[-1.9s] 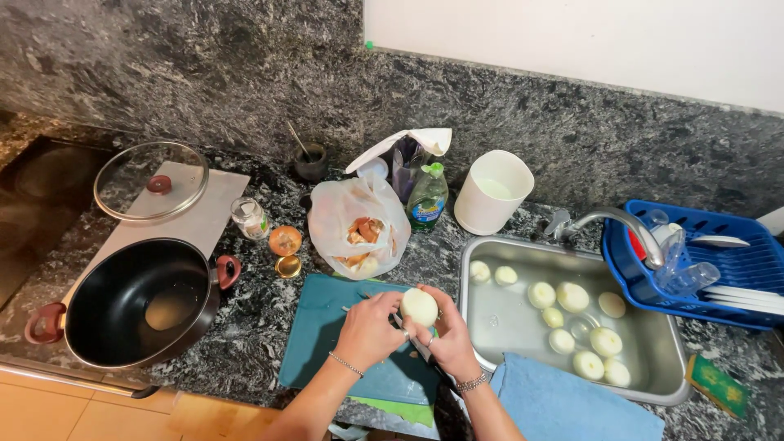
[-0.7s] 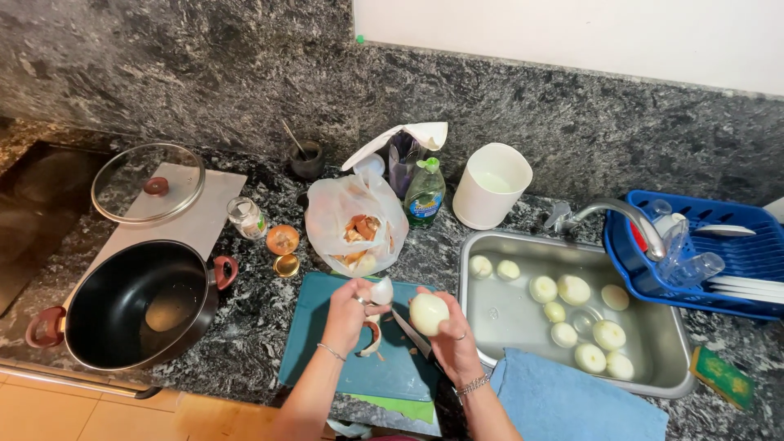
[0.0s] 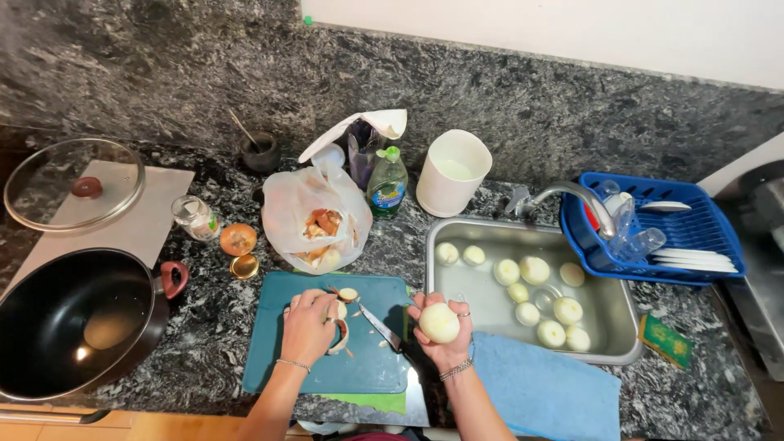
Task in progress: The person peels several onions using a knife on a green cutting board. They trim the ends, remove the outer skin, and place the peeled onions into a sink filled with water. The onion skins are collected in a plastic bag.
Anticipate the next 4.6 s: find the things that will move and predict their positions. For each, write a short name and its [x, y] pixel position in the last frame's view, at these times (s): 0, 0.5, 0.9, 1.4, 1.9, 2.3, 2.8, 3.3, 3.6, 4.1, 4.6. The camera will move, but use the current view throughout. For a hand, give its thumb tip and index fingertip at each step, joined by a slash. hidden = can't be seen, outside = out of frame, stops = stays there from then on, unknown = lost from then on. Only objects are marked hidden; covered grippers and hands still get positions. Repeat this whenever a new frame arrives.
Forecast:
peeled white onion: [439, 323] [456, 316] [470, 310] stops
brown-skinned onion: [239, 239] [239, 239] [239, 239] [239, 239] [243, 234] [257, 260] [340, 335] [340, 337] [344, 338] [343, 332] [337, 335]
black-handled knife: [393, 339] [393, 339] [393, 339] [393, 339] [384, 331] [385, 343] [365, 333] [350, 321] [359, 336] [376, 362] [381, 338]
bunch of onion skin scraps: [337, 321] [325, 321] [316, 327] [301, 217] [323, 235] stops
left hand: [333, 306]/[336, 300] [298, 314]/[297, 295] [336, 252]/[327, 213] [272, 223]/[278, 213] [254, 241]/[225, 215] [272, 275]/[248, 246] [346, 348]/[338, 318] [347, 350]/[337, 320] [349, 354]/[339, 322] [348, 352]/[342, 308] [344, 350]/[334, 319]
right hand: [452, 304]/[430, 306] [457, 298]/[460, 296] [300, 340]/[307, 319] [287, 218]/[295, 213] [387, 342]/[398, 323] [393, 368]/[392, 350] [379, 360]/[372, 333] [358, 343]/[363, 336] [364, 353]/[368, 352] [386, 378]/[389, 368] [386, 357]/[388, 347]

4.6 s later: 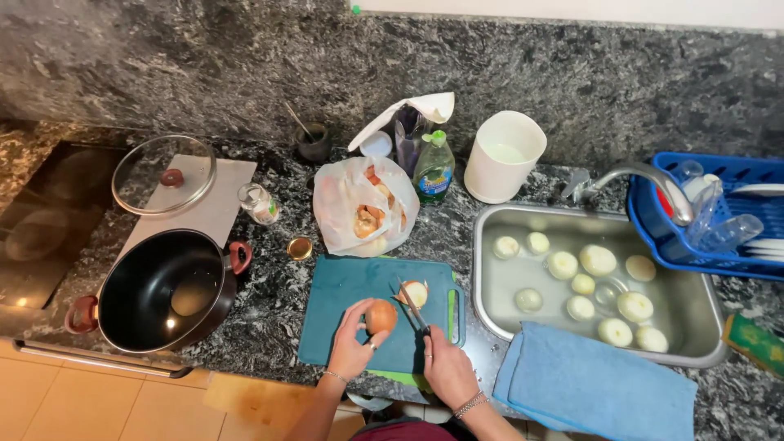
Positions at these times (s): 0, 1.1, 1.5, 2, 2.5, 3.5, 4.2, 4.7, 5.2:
brown-skinned onion: [380, 317] [375, 316] [371, 324] [366, 334] [379, 333] [418, 313] [426, 319] [425, 324] [435, 327]
black-handled knife: [421, 322] [402, 340] [405, 343] [396, 334] [404, 336] [478, 345] stops
left hand: [385, 331]/[377, 301] [382, 332]/[368, 305] [379, 344]/[366, 312] [380, 357]/[370, 318] [383, 355]/[389, 316] [400, 340]/[413, 308] [398, 332]/[399, 329] [401, 328]/[401, 324] [399, 316]/[398, 318]
right hand: [426, 342]/[428, 333] [410, 358]/[416, 359] [412, 359]/[419, 358] [409, 345]/[405, 343] [409, 346]/[415, 352] [406, 330]/[420, 291] [411, 340]/[435, 294] [410, 348]/[427, 300] [440, 345]/[425, 305]

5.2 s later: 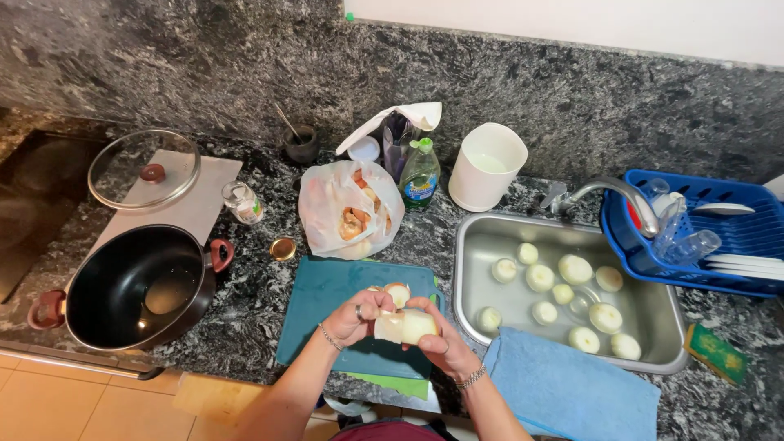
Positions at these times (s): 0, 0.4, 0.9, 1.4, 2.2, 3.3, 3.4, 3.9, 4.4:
brown-skinned onion: [416, 326] [444, 315] [488, 317] [511, 317] [510, 304] [496, 314] stops
translucent plastic bag of onion skins: [350, 209] [350, 209] [350, 209] [350, 209] [350, 209] [350, 209] [350, 209] [345, 208] [337, 185]
long strip of onion peel: [388, 327] [407, 313] [450, 310] [470, 302] [429, 276] [362, 225] [357, 214] [343, 226] hidden
cut onion end with skin: [397, 294] [397, 294] [397, 294] [397, 294] hidden [360, 261] [375, 244] [374, 185] hidden
round onion end slice: [372, 299] [372, 299] [372, 299] [372, 299] hidden hidden [368, 260] [378, 183] hidden
left hand: [381, 314]/[380, 317] [391, 300]/[392, 305] [426, 293]/[428, 298] [441, 281]/[443, 285] [406, 261]/[407, 262] [358, 244]/[363, 225] [345, 230]/[353, 222] [321, 228]/[319, 217] [269, 123]/[268, 128]
right hand: [421, 343]/[407, 305] [456, 322]/[440, 298] [506, 320]/[480, 291] [534, 315]/[506, 292] [522, 292]/[526, 289] [382, 272]/[378, 256] [406, 262]/[394, 245] [386, 193]/[390, 190] [352, 185]/[359, 189]

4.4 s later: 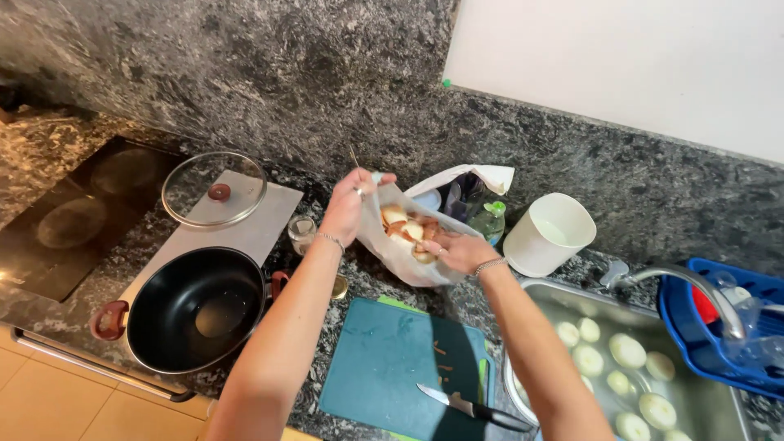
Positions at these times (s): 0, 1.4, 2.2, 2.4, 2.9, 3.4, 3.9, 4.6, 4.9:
translucent plastic bag of onion skins: [412, 240] [444, 335] [430, 333] [435, 334] [441, 338] [444, 337] [438, 343] [430, 338] [430, 345]
left hand: [380, 186]/[377, 190] [455, 315]/[453, 312] [474, 354]/[463, 350] [457, 329]/[451, 326] [463, 329]/[450, 332] [444, 321]/[436, 318] [469, 327]/[481, 329] [402, 332]/[406, 343] [439, 324]/[434, 323]
right hand: [426, 242]/[428, 244] [461, 313]/[445, 307] [455, 313]/[484, 291] [476, 316]/[468, 328] [497, 328]/[484, 322] [494, 365]/[489, 347] [463, 345]/[469, 342] [508, 346]/[504, 360] [455, 329]/[451, 314]

